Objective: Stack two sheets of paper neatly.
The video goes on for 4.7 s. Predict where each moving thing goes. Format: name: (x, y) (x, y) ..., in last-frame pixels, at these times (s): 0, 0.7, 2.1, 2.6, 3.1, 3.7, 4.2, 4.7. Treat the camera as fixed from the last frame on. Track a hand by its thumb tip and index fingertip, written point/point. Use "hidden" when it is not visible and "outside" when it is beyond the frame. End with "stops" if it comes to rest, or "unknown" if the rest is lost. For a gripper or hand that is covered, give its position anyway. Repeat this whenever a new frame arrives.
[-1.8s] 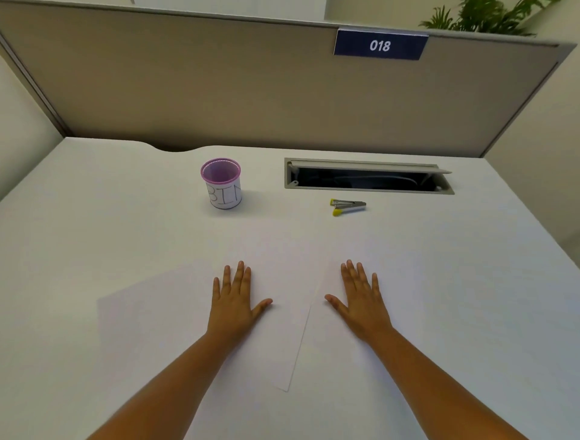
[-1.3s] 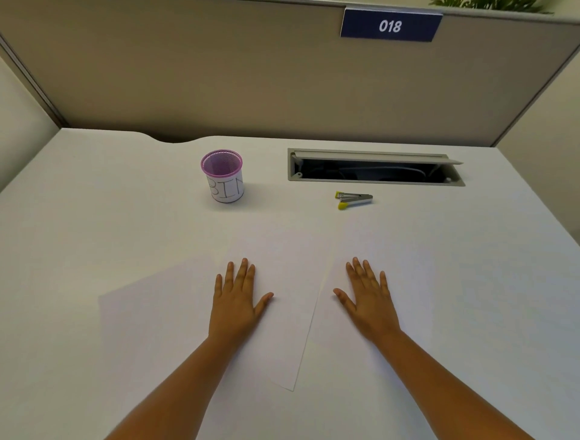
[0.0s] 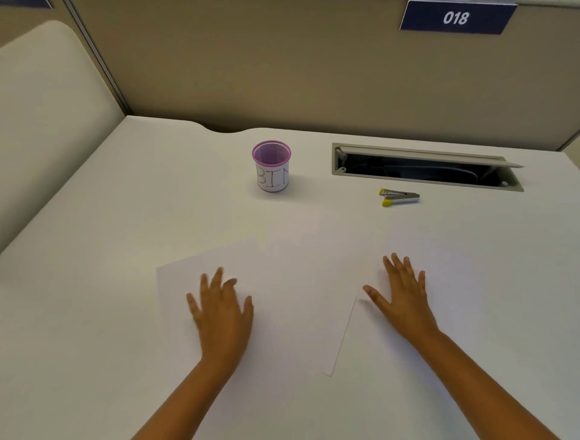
white paper sheet: (222, 308) (223, 323) (265, 289) (277, 288) (285, 289) (289, 267) (340, 228) (330, 277)
left hand: (247, 299)/(233, 281) (218, 316)/(182, 295) (235, 272)/(220, 269) (249, 272)/(225, 263) (262, 280)/(248, 267) (262, 261)/(252, 253) (244, 277)/(224, 261) (248, 298)/(231, 295)
right hand: (366, 288)/(386, 256) (264, 350)/(285, 293) (266, 333)/(280, 286) (288, 327)/(290, 286) (292, 321)/(290, 285) (335, 263)/(339, 258) (389, 239)/(393, 233) (373, 277)/(377, 270)

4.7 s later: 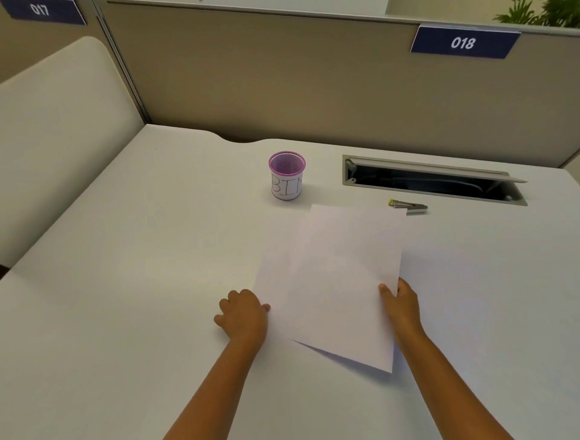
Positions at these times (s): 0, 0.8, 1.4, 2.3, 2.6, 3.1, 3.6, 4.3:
white paper sheet: (344, 281) (319, 292) (316, 287) (334, 202) (334, 229) (341, 217) (322, 289) (329, 295)
white paper sheet: (279, 268) (301, 285) (310, 283) (326, 214) hidden hidden hidden hidden
left hand: (264, 300)/(247, 297) (280, 304)/(256, 293) (268, 288)/(259, 283) (276, 243)/(276, 236) (275, 243)/(277, 232) (271, 237)/(276, 225) (271, 288)/(276, 281) (277, 293)/(283, 286)
right hand: (384, 283)/(388, 276) (355, 292)/(367, 277) (358, 274)/(364, 269) (382, 232)/(387, 219) (378, 247)/(385, 232) (396, 241)/(398, 227) (422, 291)/(436, 282) (449, 316)/(479, 330)

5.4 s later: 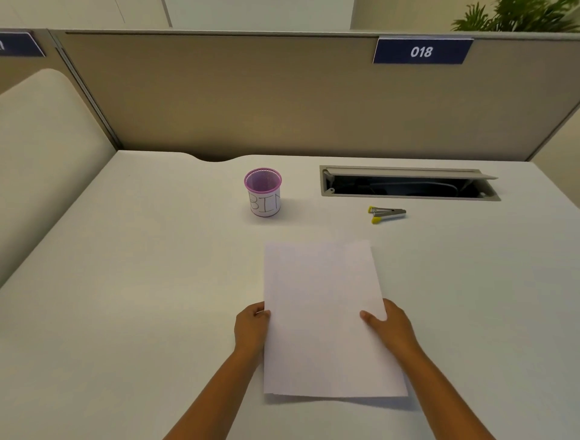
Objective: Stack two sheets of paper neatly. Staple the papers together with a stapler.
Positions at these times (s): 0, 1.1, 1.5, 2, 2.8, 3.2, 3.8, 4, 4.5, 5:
white paper sheet: (326, 316) (329, 274) (340, 250) (345, 252) (342, 318) (344, 325) (350, 306) (352, 305) (346, 303) (286, 292)
small yellow and silver stapler: (386, 214) (386, 214) (386, 214) (386, 214) (386, 214) (386, 214) (386, 214) (386, 214) (370, 204) (384, 256)
left hand: (265, 314)/(274, 305) (273, 278)/(278, 271) (278, 263)/(282, 255) (281, 262)/(292, 259) (281, 283)/(288, 281) (292, 268)/(298, 265) (303, 267)/(311, 265) (305, 267)/(313, 266) (307, 257)/(316, 257) (322, 243)/(323, 245)
right hand: (359, 311)/(373, 303) (380, 268)/(379, 263) (399, 262)/(396, 254) (399, 268)/(393, 256) (401, 307)/(388, 299) (395, 323)/(392, 316) (395, 224)/(404, 203) (387, 226)/(394, 205) (365, 210)/(370, 206) (393, 230)/(364, 243)

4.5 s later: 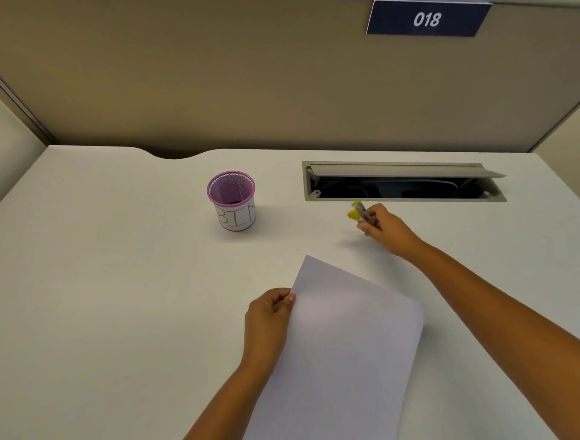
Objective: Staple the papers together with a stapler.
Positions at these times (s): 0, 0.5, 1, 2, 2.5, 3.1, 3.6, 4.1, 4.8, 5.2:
white paper sheet: (340, 358) (262, 353) (286, 363) (281, 364) (283, 370) (282, 370) (277, 372) (275, 374) (275, 378) (273, 394)
small yellow and silver stapler: (364, 216) (389, 303) (409, 343) (396, 340) (392, 334) (390, 334) (388, 339) (386, 340) (382, 340) (381, 335)
left hand: (289, 295)/(300, 295) (308, 282)/(309, 282) (340, 300)/(339, 300) (340, 302)/(338, 302) (340, 307)/(338, 310) (339, 309)/(338, 312) (337, 311)/(336, 313) (337, 313)/(336, 314) (335, 315)/(333, 318) (346, 327)/(345, 322)
right hand: (358, 223)/(363, 217) (402, 270)/(361, 278) (383, 330)/(377, 318) (376, 351)/(371, 327) (368, 342)/(366, 326) (366, 339)/(365, 328) (363, 346)/(362, 333) (360, 345)/(359, 332) (355, 341)/(365, 338) (362, 344)/(359, 327)

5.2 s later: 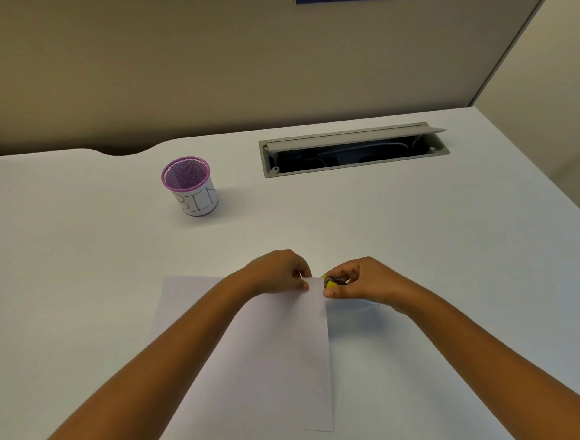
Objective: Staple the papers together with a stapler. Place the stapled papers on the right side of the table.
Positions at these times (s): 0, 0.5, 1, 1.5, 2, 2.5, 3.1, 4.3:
white paper sheet: (249, 352) (283, 335) (308, 307) (310, 307) (326, 338) (367, 366) (344, 398) (326, 366)
small yellow and silver stapler: (337, 282) (351, 192) (340, 174) (334, 176) (344, 177) stops
left hand: (309, 283)/(309, 280) (286, 240)/(286, 249) (261, 246)/(268, 257) (257, 251)/(270, 257) (280, 269)/(301, 268) (369, 273)/(369, 236) (350, 214)/(339, 240) (325, 228)/(322, 249)
right hand: (321, 293)/(321, 281) (333, 202)/(341, 188) (326, 185)/(334, 169) (325, 191)/(331, 155) (286, 275)/(291, 266) (368, 257)/(370, 256) (369, 234)/(343, 237) (338, 234)/(329, 243)

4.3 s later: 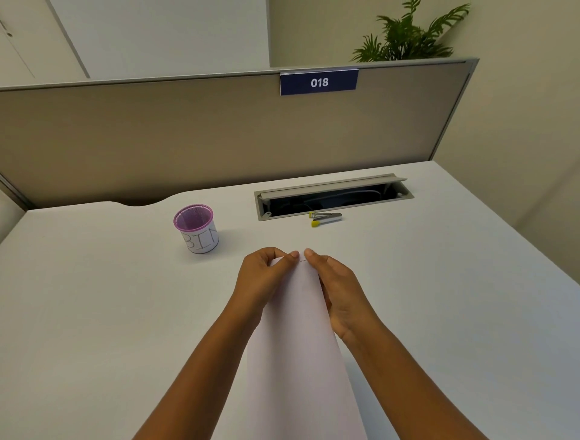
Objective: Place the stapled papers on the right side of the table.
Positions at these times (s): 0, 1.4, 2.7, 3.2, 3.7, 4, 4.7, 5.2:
white paper sheet: (299, 354) (268, 298) hidden hidden hidden (479, 238) stops
left hand: (296, 247)/(294, 263) (167, 225)/(179, 216) unknown
right hand: (305, 251)/(300, 258) (330, 356)/(320, 351) unknown

